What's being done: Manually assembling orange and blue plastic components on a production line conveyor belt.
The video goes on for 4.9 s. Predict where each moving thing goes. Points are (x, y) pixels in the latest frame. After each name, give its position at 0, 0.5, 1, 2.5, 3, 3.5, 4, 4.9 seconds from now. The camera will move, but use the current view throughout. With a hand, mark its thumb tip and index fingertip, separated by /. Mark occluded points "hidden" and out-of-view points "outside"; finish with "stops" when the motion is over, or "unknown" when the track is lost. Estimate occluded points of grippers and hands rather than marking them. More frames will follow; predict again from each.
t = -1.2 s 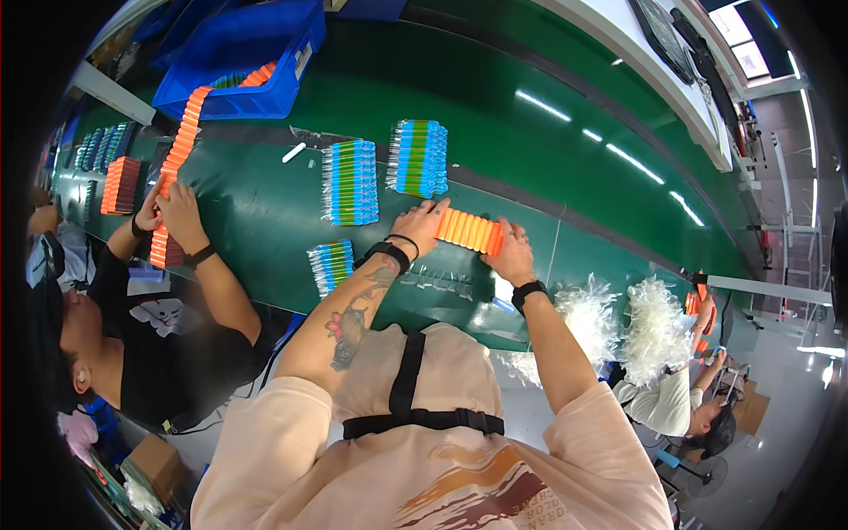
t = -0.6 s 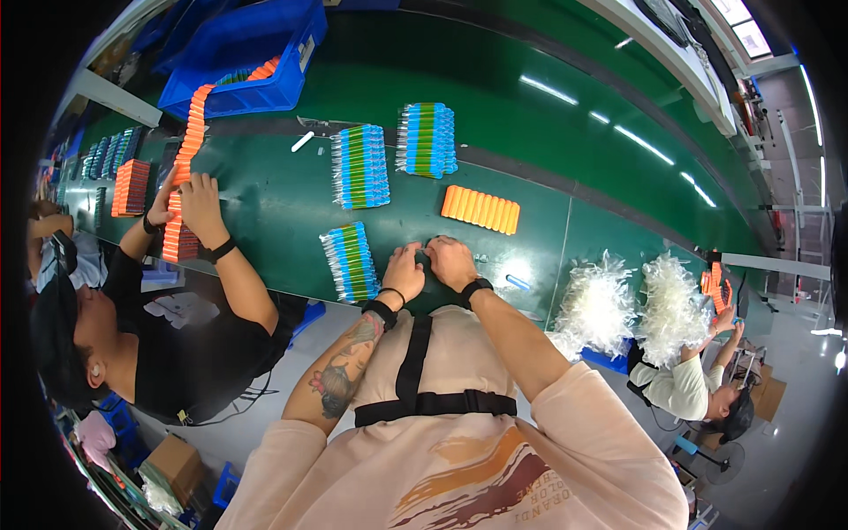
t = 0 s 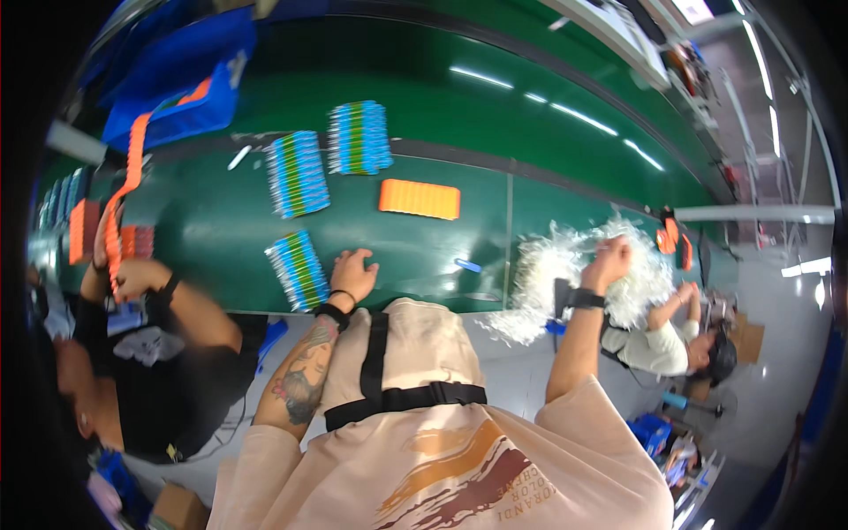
blue-green plastic strip with orange back: (298, 270) (298, 270) (298, 270) (300, 273) (309, 274) (366, 276) (400, 291) (406, 252)
left hand: (373, 267)/(368, 255) (390, 269)/(383, 254) (290, 284)/(278, 277) (286, 282)/(287, 279) (262, 276)/(275, 276) (290, 234)/(316, 232) (372, 288)/(384, 269) (371, 258)/(373, 254)
right hand: (618, 235)/(611, 241) (557, 257)/(562, 258) (371, 273)/(363, 272) (302, 292)/(308, 292) (327, 275)/(315, 273) (378, 269)/(372, 256) (427, 280)/(416, 270) (439, 262)/(435, 260)

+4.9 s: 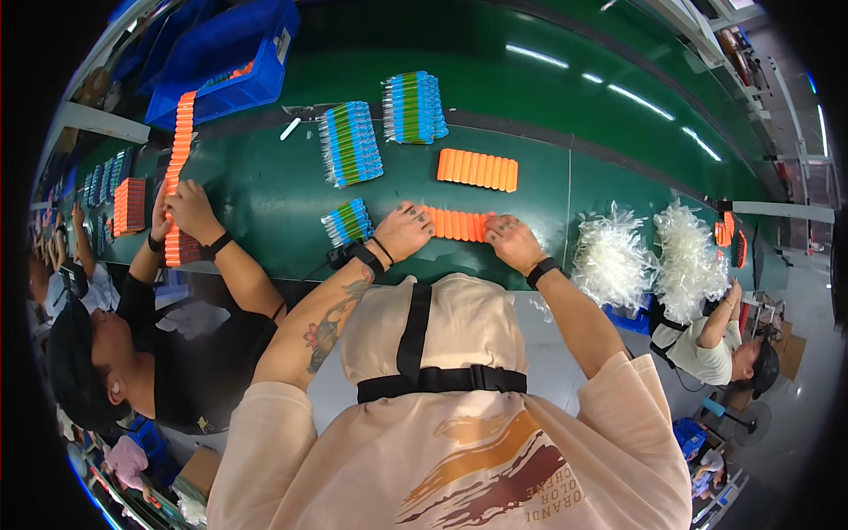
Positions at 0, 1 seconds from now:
blue-green plastic strip with orange back: (460, 225) (424, 213)
right hand: (494, 237)/(490, 236) (699, 410)/(670, 372)

